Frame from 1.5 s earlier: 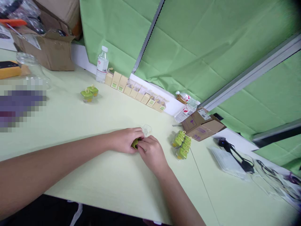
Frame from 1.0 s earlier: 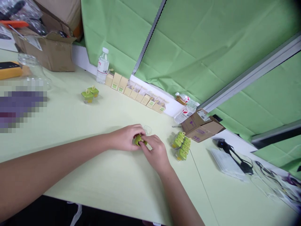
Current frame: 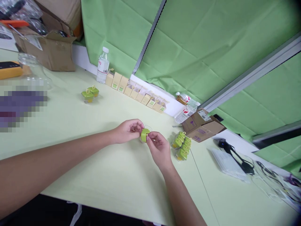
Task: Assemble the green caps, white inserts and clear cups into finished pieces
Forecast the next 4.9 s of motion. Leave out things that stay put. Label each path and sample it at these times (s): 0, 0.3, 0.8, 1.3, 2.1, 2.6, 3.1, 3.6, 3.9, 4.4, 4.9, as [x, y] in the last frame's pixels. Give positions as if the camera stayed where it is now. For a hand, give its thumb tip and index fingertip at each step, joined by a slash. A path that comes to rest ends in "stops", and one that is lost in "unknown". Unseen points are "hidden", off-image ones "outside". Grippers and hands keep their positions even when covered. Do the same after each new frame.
green cap: [145, 135] [144, 136] [142, 138] [145, 139] [149, 138] [148, 138] [146, 139] [139, 123] [139, 123] [142, 129] [142, 129]
white insert: hidden hidden hidden hidden hidden hidden hidden [143, 138] [144, 138] [149, 133] [145, 133]
left hand: [141, 136]/[143, 130] [140, 135]/[144, 130] [140, 133]/[142, 128] [140, 135]/[143, 131] [145, 137]/[144, 138] [144, 135]/[144, 138] [146, 133]/[148, 137] [139, 119]/[139, 120] [139, 121]/[139, 121] [143, 124]/[142, 127] [144, 125]/[141, 128]
right hand: [147, 138]/[147, 136] [145, 137]/[146, 136] [143, 139]/[146, 135] [144, 139]/[143, 137] [149, 138]/[148, 135] [148, 137]/[147, 134] [147, 138]/[146, 131] [144, 141]/[145, 134] [144, 141]/[145, 136] [148, 136]/[152, 132] [146, 136]/[149, 131]

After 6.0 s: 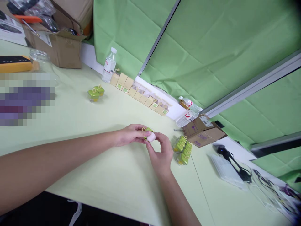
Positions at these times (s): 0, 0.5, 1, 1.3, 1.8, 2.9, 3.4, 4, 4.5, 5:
green cap: [148, 131] [148, 131] [148, 131] [148, 130] [148, 130] [147, 130] [144, 138] [144, 141] [159, 132] [150, 134]
white insert: [151, 137] [150, 137] [150, 137] [150, 136] [150, 136] [148, 137] [147, 139] [145, 134] stops
clear cup: [151, 132] [151, 132] [151, 132] [151, 132] [151, 132] [151, 132] [151, 132] [151, 132] [151, 132] [142, 135]
left hand: [151, 133]/[152, 134] [151, 134]/[151, 133] [152, 134]/[151, 132] [152, 133]/[152, 132] [152, 134]/[152, 132] [150, 132]/[151, 135] [149, 132]/[150, 139] [150, 151]/[150, 135] [145, 138]/[146, 128] [145, 144]/[148, 127]
right hand: [149, 142]/[153, 135] [150, 142]/[153, 134] [149, 142]/[153, 135] [150, 142]/[154, 133] [150, 142]/[154, 133] [151, 141]/[154, 132] [148, 143]/[149, 137] [149, 141]/[148, 139] [165, 132]/[164, 131] [157, 133]/[154, 132]

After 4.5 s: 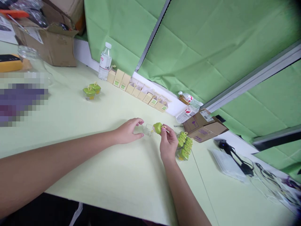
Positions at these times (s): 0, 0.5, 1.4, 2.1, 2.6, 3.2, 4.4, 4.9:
green cap: [158, 128] [149, 130] [144, 136] [141, 138] [141, 138] [144, 140] hidden hidden
clear cup: [148, 129] [140, 132] [139, 138] [138, 139] [138, 139] hidden hidden hidden
green cap: [89, 92] [89, 92] [89, 92] [89, 92] [89, 92] [89, 92] [89, 92] [109, 101]
left hand: [144, 135]/[144, 125] [144, 141]/[146, 124] [143, 148]/[148, 135] [142, 147]/[147, 135] [142, 146]/[148, 133] [144, 148]/[149, 131] [115, 94]/[108, 83] [113, 110]/[113, 91]
right hand: [164, 128]/[163, 127] [155, 129]/[153, 129] [149, 136]/[146, 132] [146, 137]/[142, 134] [144, 137]/[142, 133] [147, 138]/[144, 138] [166, 137]/[165, 132] [152, 139]/[151, 134]

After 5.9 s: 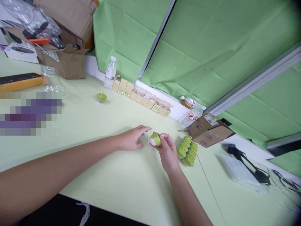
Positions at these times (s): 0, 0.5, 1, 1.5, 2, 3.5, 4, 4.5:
green cap: [156, 139] [153, 140] [149, 145] [149, 145] [149, 144] [142, 132] [142, 130] [143, 129]
white insert: [153, 142] [149, 144] [146, 148] [148, 148] [150, 150] [153, 139] [152, 139] [152, 142]
clear cup: [143, 138] [131, 123] stops
left hand: [143, 145]/[152, 129] [142, 141]/[155, 132] [142, 147]/[160, 147] [145, 147]/[158, 149] [144, 151]/[159, 144] [138, 137]/[147, 129] [139, 135]/[147, 126] [151, 142]/[154, 143]
right hand: [161, 136]/[159, 137] [151, 142]/[151, 136] [146, 146]/[144, 142] [147, 146]/[148, 144] [148, 147]/[147, 143] [150, 142]/[155, 136] [153, 143]/[152, 135] [150, 145]/[148, 139]

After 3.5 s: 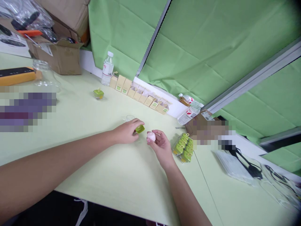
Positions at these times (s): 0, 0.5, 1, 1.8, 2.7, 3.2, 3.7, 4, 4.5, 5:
white insert: [151, 136] [150, 136] [150, 139] [147, 143] [145, 145] [145, 145] [150, 139] [149, 136] [150, 135] [155, 132]
left hand: [136, 134]/[145, 126] [137, 132]/[145, 123] [148, 139]/[152, 140] [146, 140]/[149, 141] [146, 143]/[147, 143] [146, 143]/[146, 143] [148, 143]/[154, 137] [147, 137]/[151, 134] [147, 133]/[147, 138] [138, 136]/[144, 129]
right hand: [148, 139]/[153, 133] [151, 140]/[150, 132] [148, 142]/[146, 135] [148, 146]/[146, 145] [144, 147]/[145, 147] [144, 149]/[144, 147] [154, 135]/[149, 139] [152, 140]/[149, 134] [152, 138]/[149, 134] [154, 135]/[156, 130]

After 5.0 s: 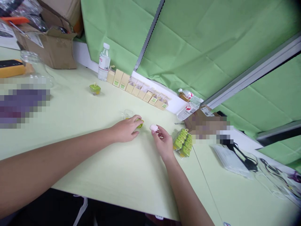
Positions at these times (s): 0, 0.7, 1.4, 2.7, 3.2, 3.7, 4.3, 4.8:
green cap: [140, 124] [148, 129] [147, 132] [146, 134] [145, 135] [145, 135] [148, 134] [143, 137]
left hand: [137, 132]/[143, 125] [145, 136]/[145, 132] [146, 133]/[148, 135] [146, 137]/[146, 137] [145, 138]/[145, 138] [141, 136]/[139, 137] [142, 127]/[139, 130] [136, 127]/[131, 130]
right hand: [153, 131]/[155, 126] [151, 135]/[153, 125] [152, 133]/[151, 133] [149, 137]/[148, 134] [148, 138]/[146, 134] [143, 142]/[143, 129] [146, 139]/[149, 129] [142, 140]/[146, 131]

